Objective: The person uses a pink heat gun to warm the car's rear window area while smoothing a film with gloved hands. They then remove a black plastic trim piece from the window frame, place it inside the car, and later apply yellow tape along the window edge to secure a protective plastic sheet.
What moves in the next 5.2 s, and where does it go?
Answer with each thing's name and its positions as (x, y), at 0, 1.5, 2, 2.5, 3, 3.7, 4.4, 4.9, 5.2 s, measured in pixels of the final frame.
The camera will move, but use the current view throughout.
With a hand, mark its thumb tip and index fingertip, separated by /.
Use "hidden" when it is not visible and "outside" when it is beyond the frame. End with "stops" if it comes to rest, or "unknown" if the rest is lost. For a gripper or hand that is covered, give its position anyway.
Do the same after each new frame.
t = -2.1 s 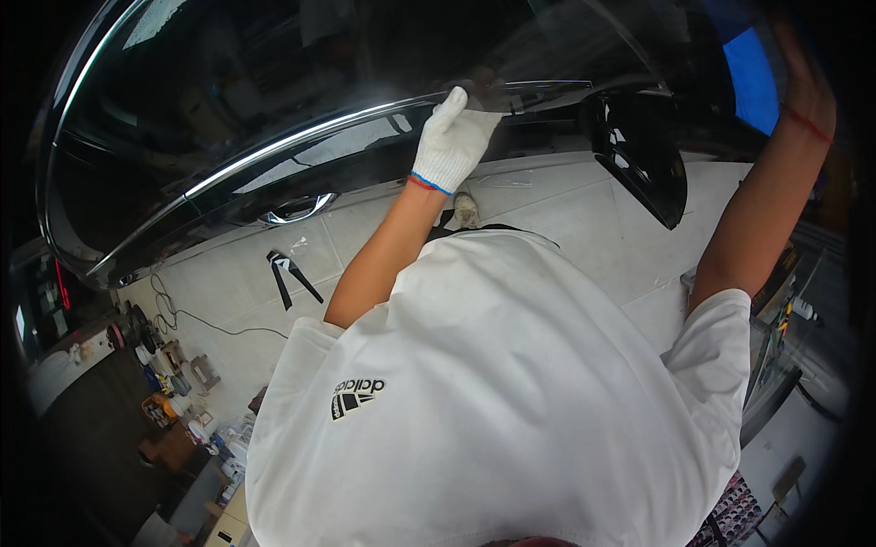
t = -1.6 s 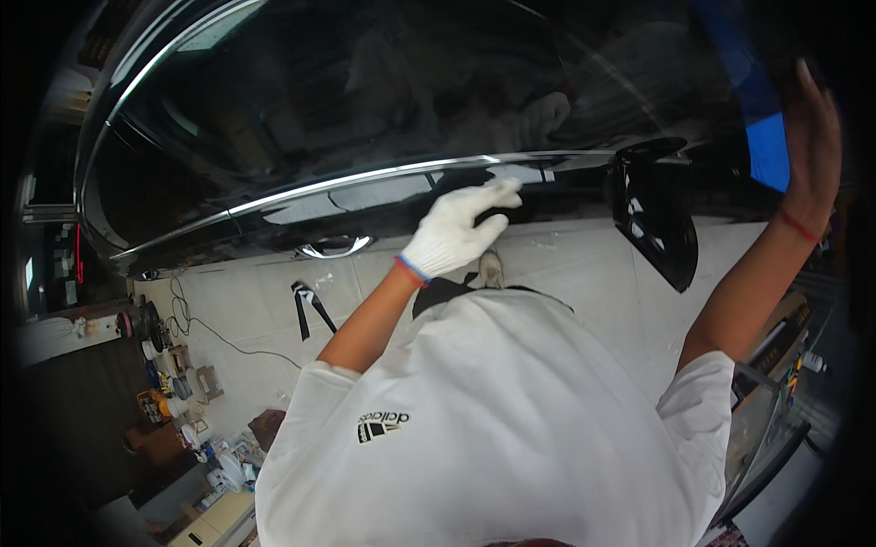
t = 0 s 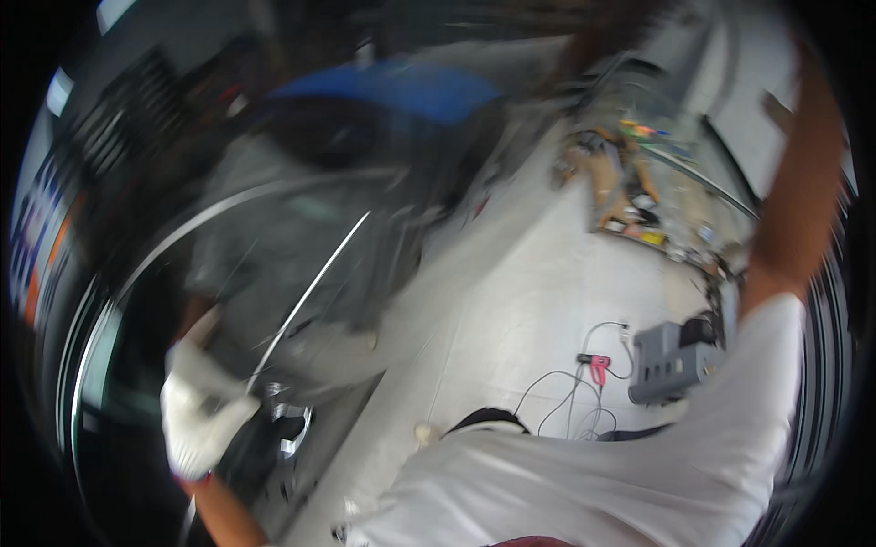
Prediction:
dark window tint film sheet: (397, 205) (731, 299) (669, 333) (667, 331) (634, 342) (640, 366) (611, 397) (594, 429) (565, 424)
left hand: (250, 417)/(234, 405) (716, 224)/(697, 182) (580, 223)/(580, 145) unknown
right hand: (725, 65)/(690, 55) (793, 291)/(786, 251) (625, 421)/(614, 401) (648, 396)/(631, 380) (657, 321)/(624, 302) (640, 384)/(620, 354) (623, 418)/(594, 402) (601, 440)/(569, 428) (585, 431)/(571, 413)

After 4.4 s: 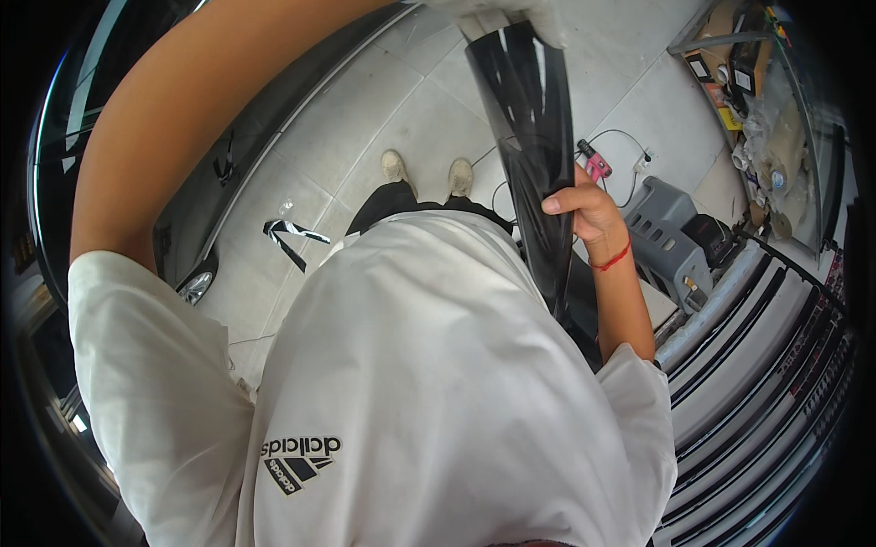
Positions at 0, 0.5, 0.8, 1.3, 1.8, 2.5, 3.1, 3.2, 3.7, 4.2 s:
dark window tint film sheet: (534, 150) (496, 194) (461, 164) (430, 142) (470, 140) (455, 114) (458, 108) (437, 107) (417, 99) (471, 78)
left hand: (535, 46)/(509, 39) (469, 156)/(497, 142) (408, 176)/(423, 154) (385, 155)/(389, 127) (387, 143)/(383, 117) (260, 87)/(247, 45) (396, 115)/(394, 82) (397, 123)/(391, 93) (391, 113)/(384, 87) (389, 92)/(402, 28)
right hand: (548, 207)/(520, 157) (495, 216)/(469, 178) (489, 194)/(485, 158) (466, 174)/(467, 150) (468, 167)/(471, 148) (514, 153)/(521, 136) (493, 140)/(493, 114) (493, 127)/(492, 97) (510, 103)/(515, 74) (515, 112)/(510, 92)

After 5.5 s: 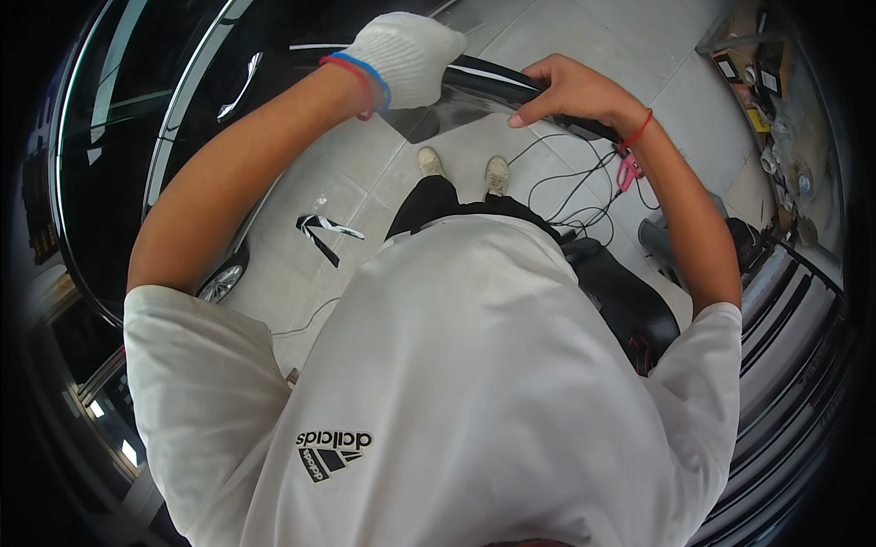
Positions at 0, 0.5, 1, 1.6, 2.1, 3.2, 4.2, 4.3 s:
dark window tint film sheet: (479, 89) (386, 123) (315, 178) (251, 218) (260, 246) (215, 216) (155, 277) (154, 271)
black car front door: hidden (319, 63) (319, 63) (319, 63) (319, 63) (192, 110) (140, 262) (140, 262)
left hand: (424, 88)/(434, 61) (338, 158)/(343, 138) (285, 190)/(289, 170) (212, 265)/(191, 237) (251, 275)/(251, 253) (216, 241)/(222, 238) (152, 288)/(152, 267) (152, 282)/(156, 265)
right hand: (519, 117)/(520, 90) (426, 137)/(424, 104) (335, 200)/(335, 170) (312, 208)/(322, 188) (279, 244)/(269, 218) (233, 108)/(249, 101) (401, 242)/(413, 228) (388, 259)/(403, 248)

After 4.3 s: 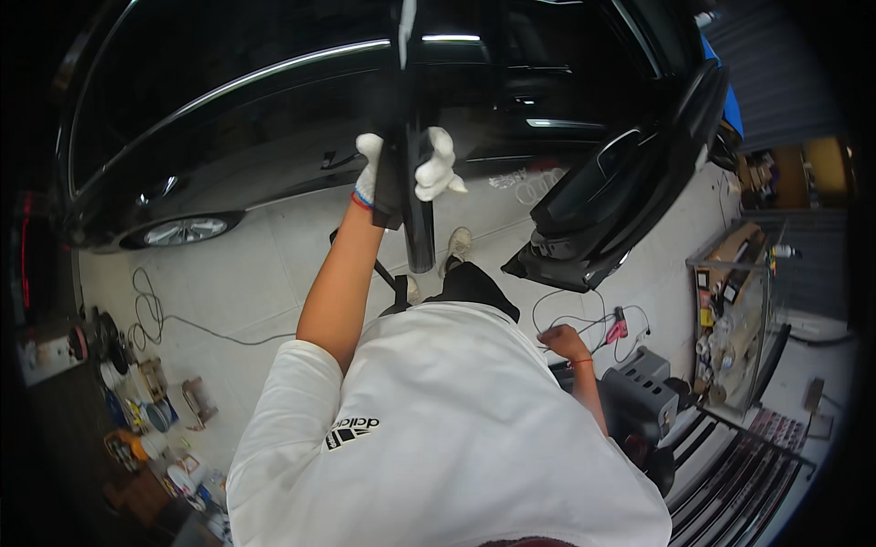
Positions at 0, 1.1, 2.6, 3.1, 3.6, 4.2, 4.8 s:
dark window tint film sheet: (408, 144) (631, 213) (584, 93) (589, 24) (565, 18) (560, 25) (560, 25)
left hand: (344, 143)/(450, 149) (643, 152)/(639, 225) (567, 23)/(560, 25) outside outside unknown
right hand: (536, 339)/(542, 335) (654, 192)/(648, 177) (584, 48)/(587, 45) outside (555, 0)/(560, 2) outside (576, 4)/outside

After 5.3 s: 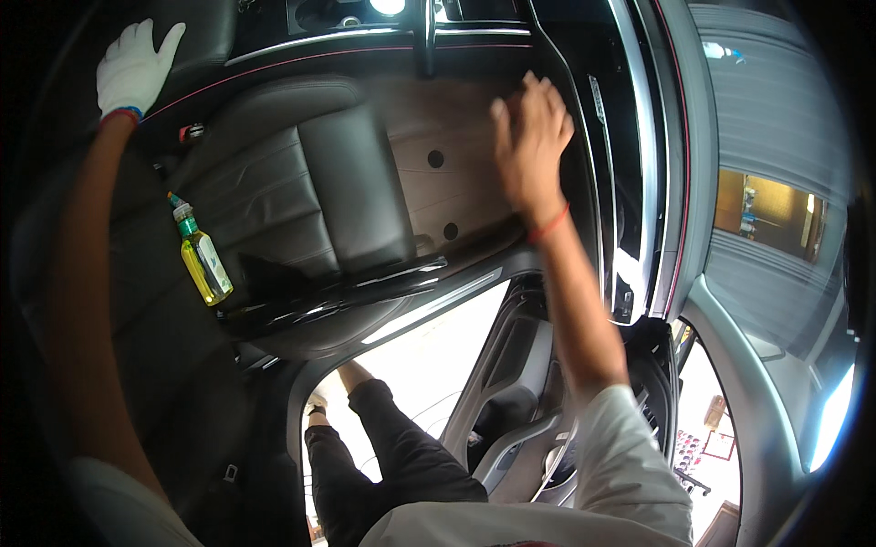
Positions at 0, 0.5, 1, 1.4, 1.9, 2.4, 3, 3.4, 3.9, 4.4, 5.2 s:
black car front door: (534, 403) (534, 403) (534, 403) (534, 403) (534, 403) (534, 403) (422, 501) (381, 469) (271, 156) stops
left hand: (174, 30)/(142, 20) (169, 36)/(146, 17) (171, 24)/(142, 5) (369, 183)/(325, 146) (378, 503)/(366, 501) outside/(370, 540) unknown
right hand: (495, 109)/(520, 89) (484, 6)/outside (445, 383)/(350, 378) (535, 545)/outside (432, 541)/(430, 531) outside outside (388, 535)/(383, 535) (464, 504)/(459, 500) (507, 481)/(498, 481) (624, 379)/(616, 375)

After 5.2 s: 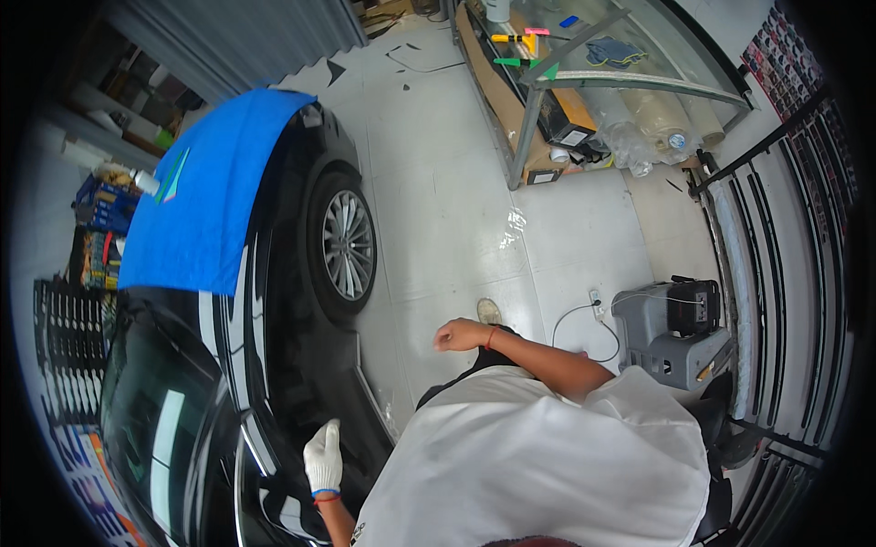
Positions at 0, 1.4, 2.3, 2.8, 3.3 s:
left hand: (331, 426)/(336, 424) (360, 84)/(363, 91) (340, 6)/(342, 7) outside outside
right hand: (434, 350)/(438, 347) outside outside outside outside

